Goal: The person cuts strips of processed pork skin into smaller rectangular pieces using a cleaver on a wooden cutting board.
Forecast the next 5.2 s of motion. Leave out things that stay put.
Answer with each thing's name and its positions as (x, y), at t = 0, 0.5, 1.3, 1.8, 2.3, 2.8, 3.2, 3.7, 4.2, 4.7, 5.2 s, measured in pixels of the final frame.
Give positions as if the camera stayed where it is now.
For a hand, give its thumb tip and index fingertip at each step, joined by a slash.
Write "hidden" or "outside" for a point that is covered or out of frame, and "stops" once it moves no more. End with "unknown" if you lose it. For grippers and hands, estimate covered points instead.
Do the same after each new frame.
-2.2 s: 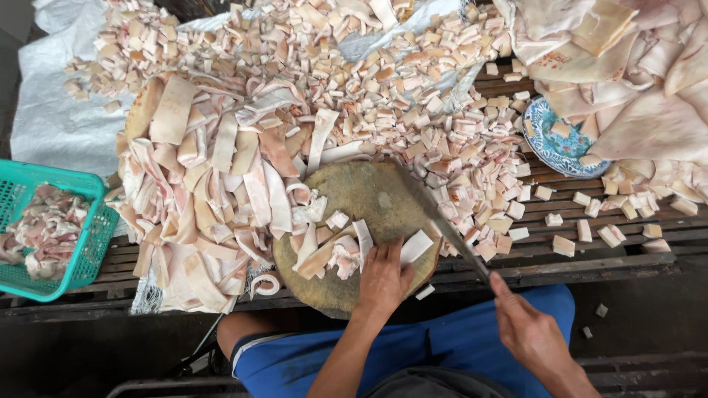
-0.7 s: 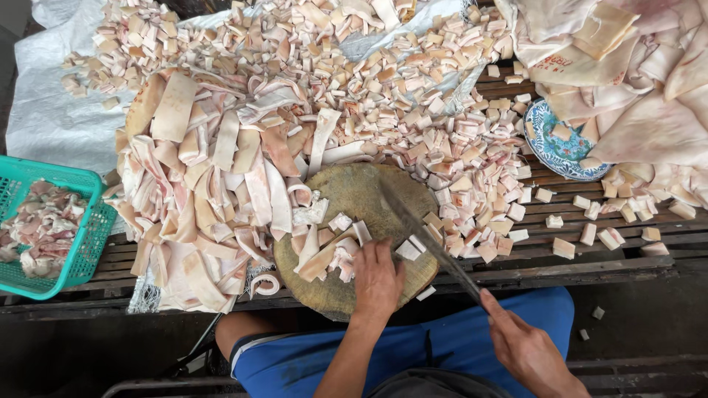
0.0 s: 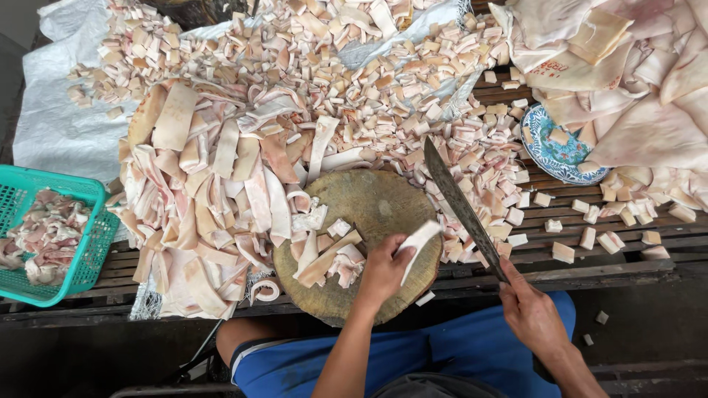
long steel cleaver: (462, 206) (454, 204) (435, 239) (452, 224) (433, 241) (439, 251) (466, 218) (420, 267) (488, 194) (465, 201) (455, 214)
white pork skin strip: (417, 242) (409, 237) (415, 246) (413, 245) (412, 249) (409, 253) (405, 259) (401, 265) hidden hidden hidden
tan and white pork skin strip: (327, 259) (327, 259) (327, 259) (327, 259) (327, 259) (327, 259) (327, 259) (324, 249) (340, 249) (417, 241) (405, 251)
left hand: (412, 248)/(407, 237) (400, 259)/(396, 231) (405, 258)/(402, 241) (406, 267)/(399, 242) (407, 270)/(399, 249) (408, 275)/(398, 253) (408, 276)/(394, 254) (338, 263)/(322, 245) (332, 267)/(329, 258) (405, 275)/(405, 251) (397, 274)/(389, 246)
right hand: (504, 291)/(506, 257) (499, 303)/(508, 276) (494, 325)/(486, 282) (501, 320)/(501, 286) (488, 330)/(483, 293) (491, 315)/(491, 329) (508, 329)/(525, 304) (494, 352)/(486, 312) (522, 287)/(529, 256) (506, 305)/(516, 272) (510, 314)/(513, 279)

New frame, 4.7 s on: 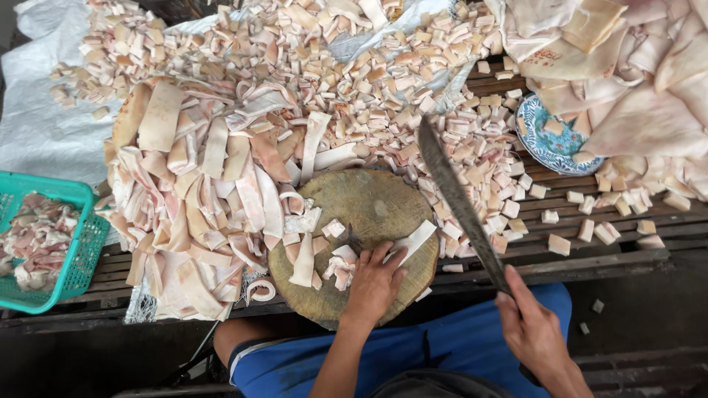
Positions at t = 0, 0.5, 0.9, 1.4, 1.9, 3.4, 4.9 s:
long steel cleaver: (460, 201) (450, 214) (423, 247) (460, 225) (439, 231) (428, 256) (463, 225)
tan and white pork skin strip: (413, 242) (402, 253) (408, 256) (410, 254) (404, 259) (402, 266) hidden
left hand: (401, 276)/(402, 252) (394, 276)/(385, 247) (403, 270)/(386, 226) (396, 277)/(393, 255) (391, 282)/(386, 274) (359, 274)/(344, 258) (380, 276)/(389, 253)
right hand: (503, 304)/(513, 272) (508, 313)/(510, 279) (488, 334)/(480, 295) (500, 323)/(508, 288) (501, 329)/(501, 293) (495, 352)/(490, 310) (496, 326)/(497, 301)

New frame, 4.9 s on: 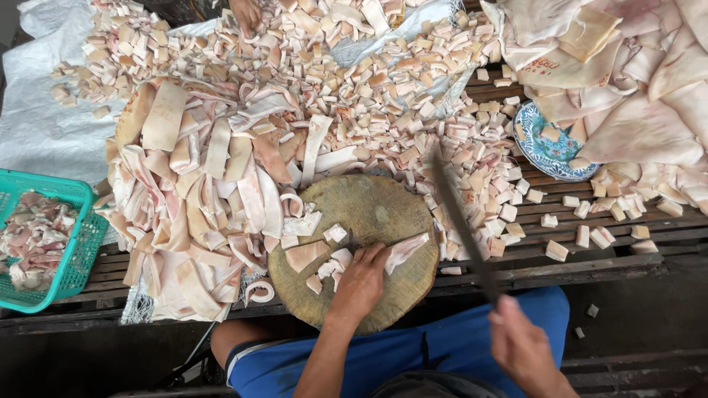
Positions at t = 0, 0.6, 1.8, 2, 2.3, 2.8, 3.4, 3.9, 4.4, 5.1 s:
long steel cleaver: (460, 221) (536, 175) (459, 242) (423, 239) (419, 263) (453, 205) (439, 219) (427, 245) (424, 250) (418, 258)
flared pork skin strip: (306, 255) (306, 255) (306, 255) (306, 255) (306, 255) (305, 261) (406, 250) (407, 260) (412, 253) (410, 260)
left hand: (378, 272)/(386, 249) (394, 272)/(401, 253) (400, 267)/(397, 260) (397, 269)/(398, 260) (350, 269)/(345, 244) (310, 271)/(300, 257) (396, 273)/(398, 255) (392, 282)/(402, 270) (398, 282)/(406, 268) (400, 279)/(405, 268)
right hand: (492, 321)/(493, 296) (543, 318)/(559, 291) (497, 329)/(500, 308) (493, 330)/(483, 291) (497, 345)/(486, 305) (498, 287)/(503, 254) (487, 309)/(492, 274) (483, 328)/(482, 290) (488, 347)/(475, 303) (492, 352)/(478, 306)

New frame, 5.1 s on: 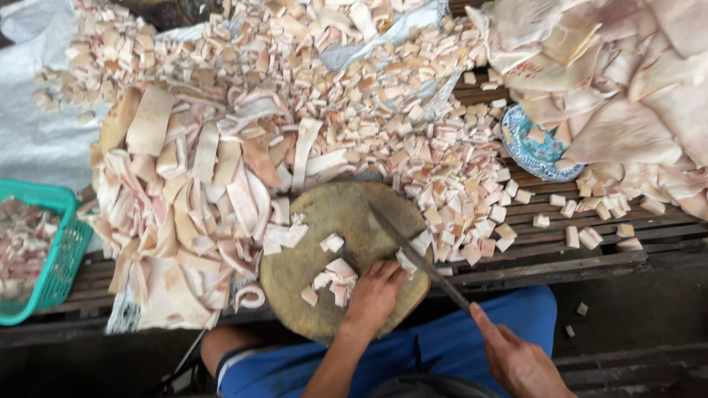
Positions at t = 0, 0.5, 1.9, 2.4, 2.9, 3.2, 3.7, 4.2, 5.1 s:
long steel cleaver: (416, 255) (419, 262) (436, 217) (418, 227) (406, 240) (428, 208) (404, 240) (512, 189) (390, 247)
flared pork skin strip: (409, 258) (418, 243) hidden hidden hidden hidden hidden hidden hidden
crumpled fatty pork skin strip: (341, 277) (341, 277) (397, 247) (394, 255) (388, 260) (385, 258) (386, 258) (386, 254) (377, 267)
left hand: (398, 277)/(404, 266) (400, 329)/(399, 320) (386, 244)/(381, 239) (380, 269)/(375, 258) (376, 270)/(375, 260) (374, 269)/(374, 260) (373, 272)/(374, 263) (373, 274)/(375, 265) (369, 277)/(370, 272)
right hand: (489, 349)/(476, 302) (492, 337)/(482, 301) (466, 303)/(472, 266) (470, 318)/(471, 277) (468, 323)/(460, 295) (484, 309)/(486, 272) (469, 324)/(461, 286) (508, 322)/(508, 311) (457, 328)/(450, 291)

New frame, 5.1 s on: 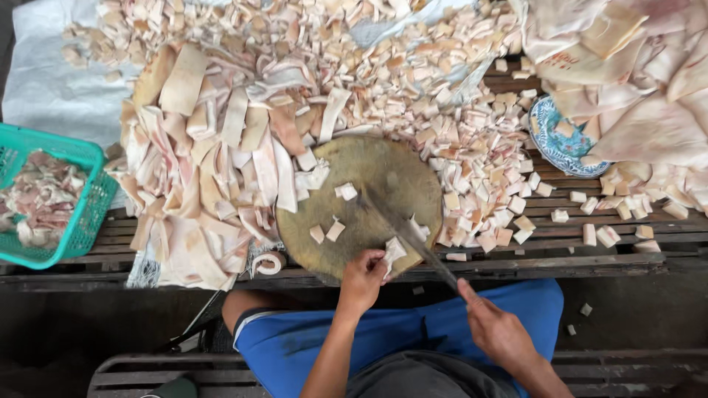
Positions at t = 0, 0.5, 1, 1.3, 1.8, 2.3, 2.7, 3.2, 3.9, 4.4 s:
long steel cleaver: (407, 234) (402, 244) (435, 213) (392, 253) (393, 278) (481, 192) (479, 193) (461, 204) (474, 201) (438, 226)
crumpled fatty pork skin strip: (394, 252) (394, 256) (386, 258) (383, 267) (393, 256) hidden hidden hidden hidden hidden
long pale pork skin strip: (284, 179) (284, 179) (284, 179) (284, 179) (284, 179) (284, 179) (284, 179) (290, 171) (371, 189) (386, 248)
small white pork skin square: (346, 191) (346, 191) (346, 191) (346, 191) (346, 191) (370, 171) hidden hidden hidden hidden
left hand: (384, 262)/(385, 257) (386, 270)/(380, 257) (384, 273)/(375, 258) (381, 273)/(369, 263) (331, 251)/(323, 236) (385, 185)/(365, 167) (341, 183)/(317, 168) (297, 195)/(272, 175) (361, 200)/(364, 170) (376, 273)/(375, 269)
right hand: (469, 318)/(465, 281) (468, 339)/(453, 302) (489, 327)/(497, 295) (463, 330)/(451, 291) (481, 346)/(465, 310) (510, 277)/(519, 247) (503, 279)/(513, 251) (487, 284)/(497, 256) (502, 293)/(511, 258) (480, 305)/(487, 273)

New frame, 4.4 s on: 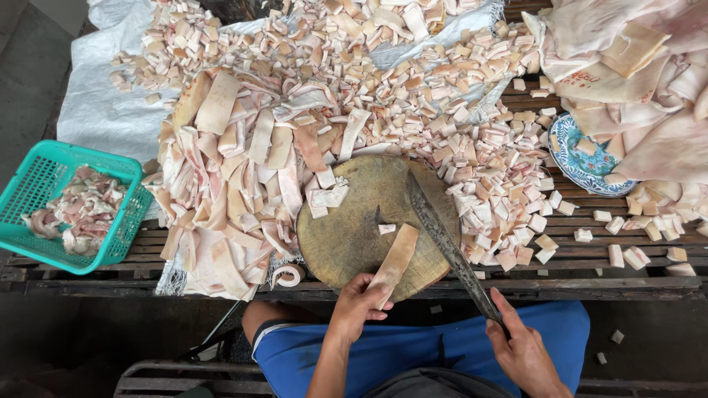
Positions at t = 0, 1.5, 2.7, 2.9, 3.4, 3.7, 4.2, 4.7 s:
long steel cleaver: (447, 243) (476, 205) (464, 210) (414, 250) (447, 239) (449, 221) (421, 240) (401, 261)
long pale pork skin strip: (394, 263) (411, 263) (406, 266) (405, 266) (408, 262) (405, 265) (401, 272) (396, 274)
left hand: (383, 288)/(383, 284) (396, 289)/(394, 261) (403, 284)/(391, 255) (404, 284)/(392, 253) (409, 283)/(392, 250) (406, 280)/(393, 262) (408, 282)/(392, 267) (397, 297)/(390, 282)
right hand: (488, 325)/(497, 292) (522, 321)/(533, 282) (513, 328)/(523, 298) (481, 341)/(467, 301) (487, 331)/(491, 304) (504, 329)/(510, 294) (488, 339)/(482, 302) (472, 345)/(460, 308)

